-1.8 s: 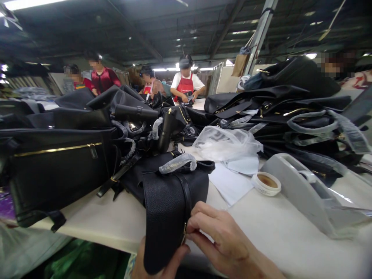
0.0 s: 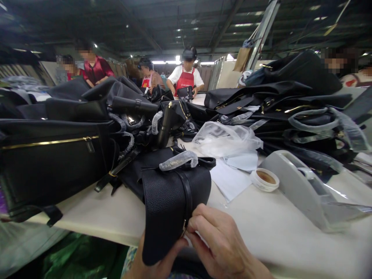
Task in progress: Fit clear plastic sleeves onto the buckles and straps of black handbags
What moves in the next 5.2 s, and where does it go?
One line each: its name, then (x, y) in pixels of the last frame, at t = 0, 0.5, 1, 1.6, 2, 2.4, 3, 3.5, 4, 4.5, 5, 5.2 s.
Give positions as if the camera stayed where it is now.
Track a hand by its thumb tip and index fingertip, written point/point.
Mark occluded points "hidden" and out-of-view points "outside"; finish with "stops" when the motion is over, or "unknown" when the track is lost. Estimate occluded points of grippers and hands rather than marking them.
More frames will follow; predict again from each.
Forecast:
left hand: (180, 242)/(179, 234) (181, 237)/(175, 227) (181, 242)/(177, 234) (179, 240)/(183, 251) (180, 229)/(183, 244) (180, 224)/(184, 233) (177, 224)/(183, 235) (179, 222)/(185, 235) (177, 223)/(182, 235) (176, 222)/(181, 233) (174, 218)/(181, 232) (165, 213)/(173, 218)
right hand: (192, 227)/(192, 240) (193, 227)/(187, 227) (191, 224)/(191, 237) (193, 230)/(192, 242) (193, 233)/(187, 233) (193, 224)/(190, 233) (195, 223)/(196, 234) (197, 223)/(186, 225) (189, 223)/(185, 228) (189, 227)/(185, 225) (204, 218)/(200, 228) (201, 220)/(193, 223)

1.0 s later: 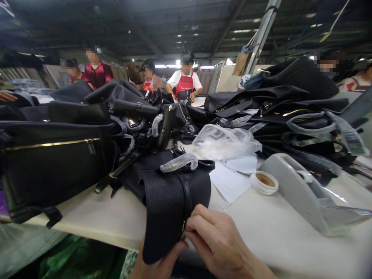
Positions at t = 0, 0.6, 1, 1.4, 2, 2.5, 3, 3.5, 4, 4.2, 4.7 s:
black handbag with gold-buckled flap: (171, 194) (172, 193) (172, 192) (172, 192) (173, 191) (173, 191) (173, 190) (173, 191) (170, 194) (166, 194) (156, 190)
left hand: (180, 244)/(176, 237) (178, 242)/(182, 254) (179, 231)/(181, 247) (179, 226)/(183, 236) (176, 227)/(182, 238) (178, 225)/(184, 238) (176, 226)/(181, 237) (175, 224)/(180, 236) (173, 220)/(180, 234) (164, 215)/(172, 220) (161, 207)/(158, 197)
right hand: (190, 226)/(190, 239) (192, 232)/(191, 244) (192, 235)/(186, 235) (192, 226)/(189, 235) (194, 226)/(195, 236) (196, 226)/(185, 227) (187, 225)/(184, 230) (188, 229)/(184, 228) (203, 220)/(199, 231) (199, 222)/(192, 226) (168, 203)/(154, 204)

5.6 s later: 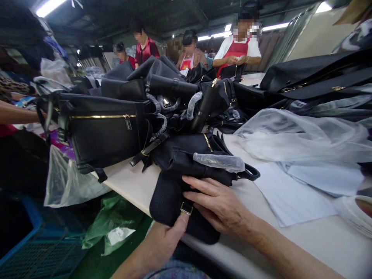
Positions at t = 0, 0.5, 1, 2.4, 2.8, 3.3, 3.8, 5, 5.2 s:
black handbag with gold-buckled flap: (189, 180) (197, 181) stops
left hand: (185, 214)/(188, 225) (192, 223)/(203, 236) (196, 226)/(192, 215) (197, 230)/(193, 214) (196, 222)/(190, 209) (193, 216)/(189, 205) (198, 219)/(192, 206) (195, 215)/(191, 202) (194, 214)/(191, 203)
right hand: (199, 202)/(184, 197) (213, 203)/(202, 201) (216, 223)/(217, 225) (216, 218)/(213, 228) (219, 220)/(215, 227) (216, 219)/(210, 224) (219, 220)/(216, 227) stops

